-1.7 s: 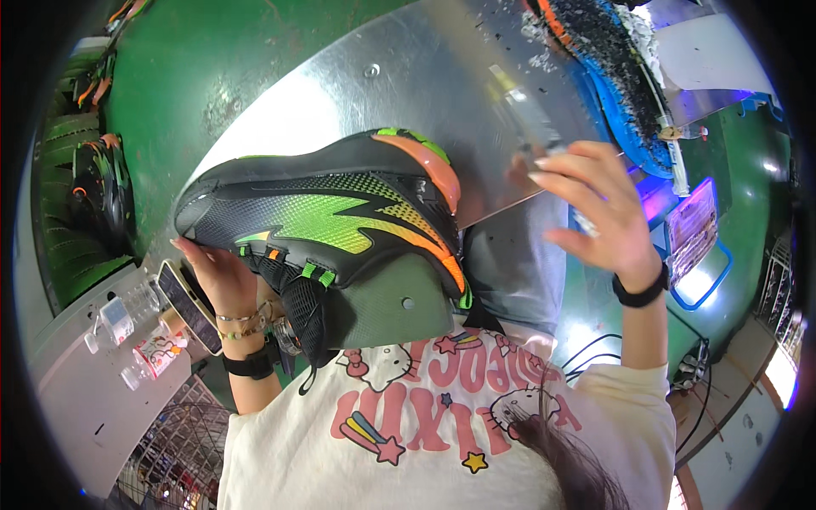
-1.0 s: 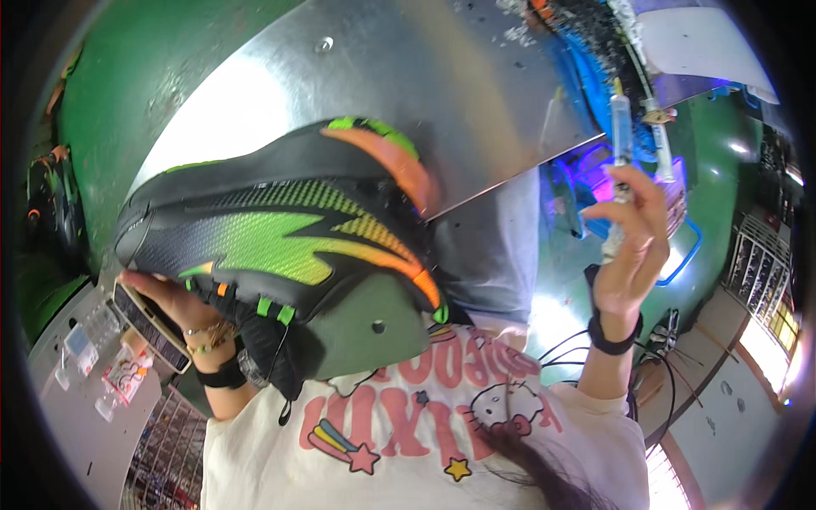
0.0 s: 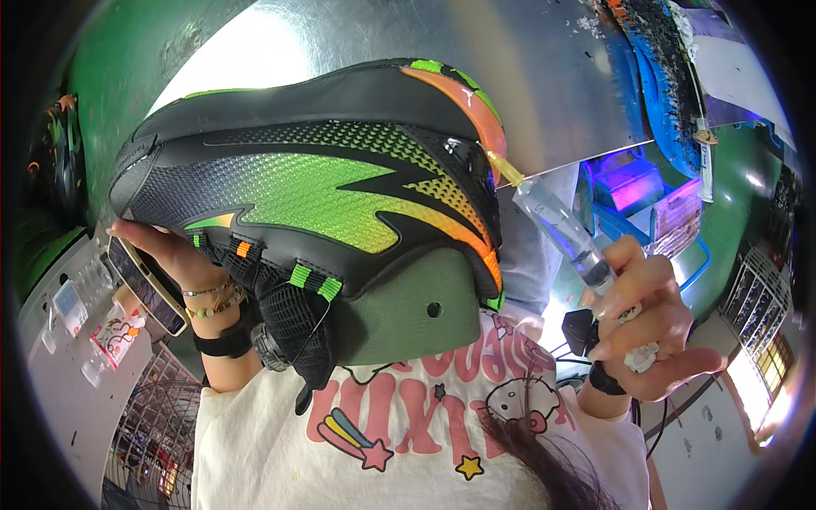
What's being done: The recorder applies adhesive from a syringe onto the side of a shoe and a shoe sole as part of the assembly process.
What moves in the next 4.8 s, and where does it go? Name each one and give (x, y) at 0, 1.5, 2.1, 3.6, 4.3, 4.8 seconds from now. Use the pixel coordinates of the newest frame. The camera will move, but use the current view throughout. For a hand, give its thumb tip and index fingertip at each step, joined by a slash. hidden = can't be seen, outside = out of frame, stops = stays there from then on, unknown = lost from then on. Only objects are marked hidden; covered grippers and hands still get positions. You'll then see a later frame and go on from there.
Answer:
black and green sneaker on a last: (312, 204) (318, 134) (349, 144) (329, 149) (389, 143) (84, 71)
syringe of clear adhesive: (576, 249) (591, 177) (598, 170) (613, 175) (582, 349) (717, 227)
left hand: (113, 231)/(129, 181) (249, 286)/(267, 220) (260, 319)/(331, 239) (245, 311)/(318, 228) (416, 316)/(446, 233) (77, 90)/(98, 60)
right hand: (731, 364)/(605, 364) (703, 249)/(621, 271) (722, 263)/(611, 279) (768, 227)/(666, 211) (695, 435)/(586, 441) (753, 331)/(675, 304)

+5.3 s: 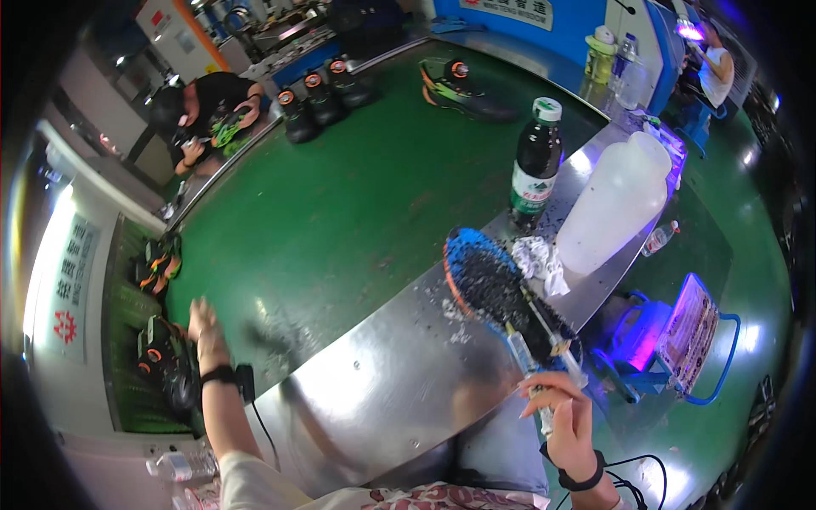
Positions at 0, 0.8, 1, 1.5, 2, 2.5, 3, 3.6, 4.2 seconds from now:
black and green sneaker on a last: (467, 92) (432, 85) (430, 158) (353, 446) (363, 449) (366, 463) (366, 460) (357, 411) (386, 462)
syringe of clear adhesive: (532, 372) (540, 337) (569, 370) (534, 390) (490, 479) (454, 489) (458, 488) (454, 460) (462, 454)
left hand: (193, 307)/(200, 298) (432, 90)/(443, 93) (380, 184)/(396, 187) (309, 492)/(308, 474) (265, 439)/(278, 418) (265, 446)/(278, 425) (264, 445)/(275, 422) (281, 413)/(296, 414) (349, 501)/(374, 483)
right hand: (568, 399)/(532, 409) (558, 422)/(540, 407) (560, 434)/(549, 427) (532, 415)/(518, 421) (560, 508)/(506, 499) outside outside (551, 468)/(484, 494) (549, 459)/(490, 485)

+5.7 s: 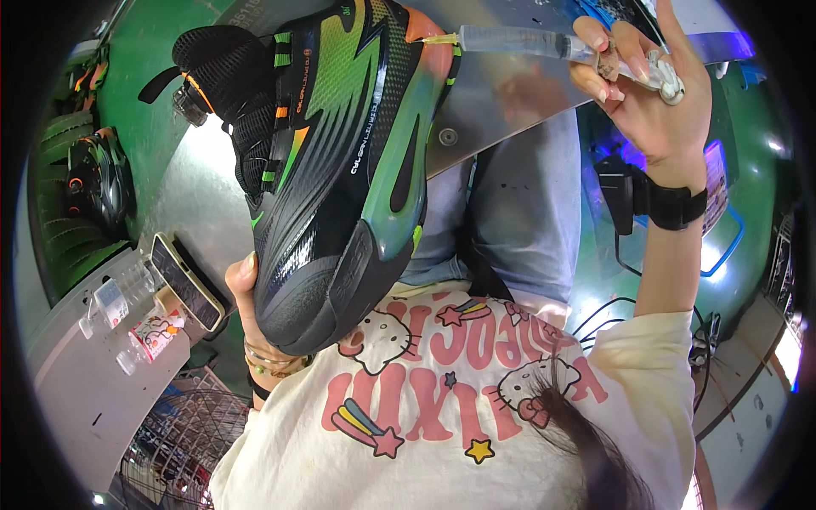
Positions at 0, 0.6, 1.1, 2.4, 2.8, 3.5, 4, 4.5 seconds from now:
black and green sneaker on a last: (342, 166) (364, 190) hidden (323, 234) (313, 186) (364, 57) (455, 49) (448, 11)
syringe of clear adhesive: (555, 47) (557, 137) (553, 209) (551, 72) stops
syringe of black adhesive: (668, 58) (668, 58) (668, 58) (668, 58) (669, 50) (739, 141) (752, 149) (711, 98)
left hand: (228, 251)/(302, 223) (302, 285)/(355, 240) unknown
right hand: (679, 9)/(659, 83) (768, 171)/(617, 251) (754, 273)/(601, 330) (572, 123)/(575, 68) (657, 95)/(657, 61) unknown

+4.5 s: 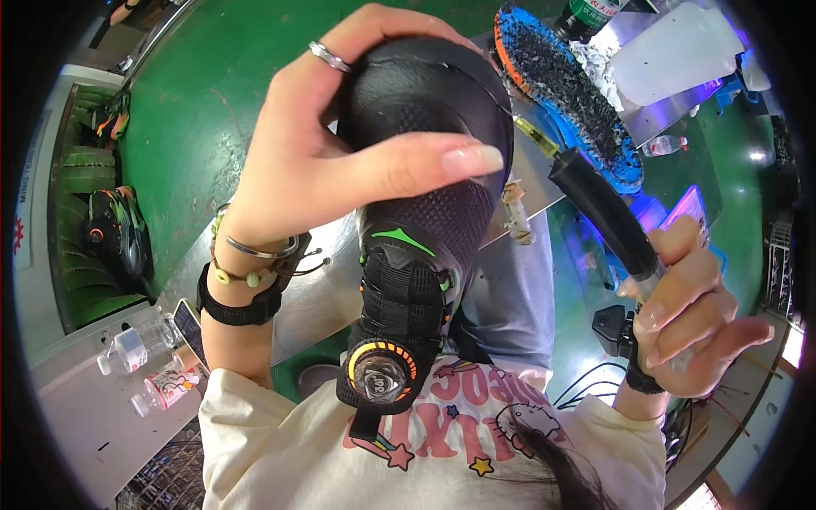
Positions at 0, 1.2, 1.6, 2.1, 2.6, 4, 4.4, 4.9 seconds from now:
black and green sneaker on a last: (414, 217) (374, 222) (371, 229) (362, 236) (367, 224) (417, 240) (419, 238) (422, 234)
syringe of black adhesive: (612, 223) (504, 275) (509, 286) (512, 305) (518, 315) (569, 312) (555, 299) (582, 331)
left hand: (463, 155)/(440, 44) (340, 45)/(354, 22) (364, 52)/(372, 33) (367, 69)/(373, 47) (361, 74)/(368, 56) (483, 327)/(483, 278) (487, 329)/(494, 274) (499, 315)/(506, 266)
right hand: (772, 324)/(657, 372) (632, 300)/(551, 354) (627, 305)/(551, 357) (628, 327)/(555, 372) (634, 344)/(558, 381) (690, 401)/(591, 405) (684, 385)/(587, 386) (697, 404)/(602, 418)

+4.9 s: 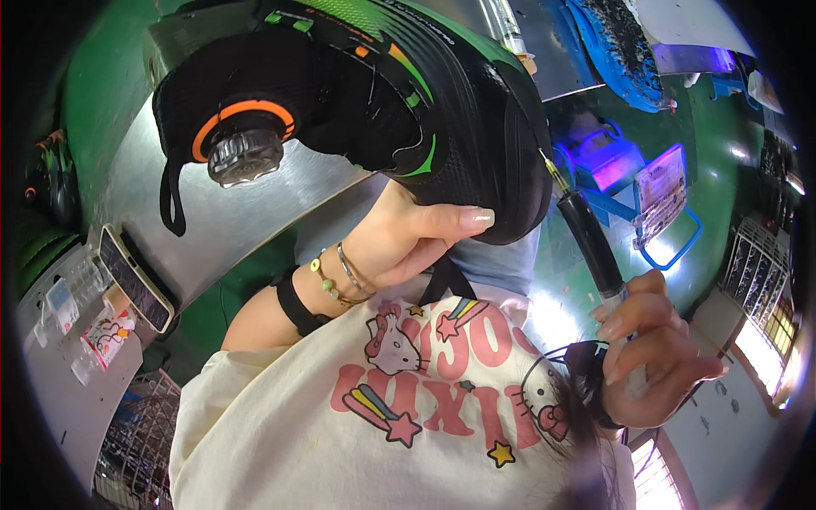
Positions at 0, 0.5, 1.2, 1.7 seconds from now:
black and green sneaker on a last: (376, 102) (395, 50) outside (66, 139)
syringe of black adhesive: (595, 255) (645, 227) (709, 177) (662, 74)
left hand: (481, 220)/(491, 156) (535, 111)/(558, 106) outside/(522, 4) (74, 149)/(71, 142)
right hand: (731, 375)/(612, 374) (741, 403)/(632, 364) (751, 327)/(652, 273) (718, 115)/(692, 122)

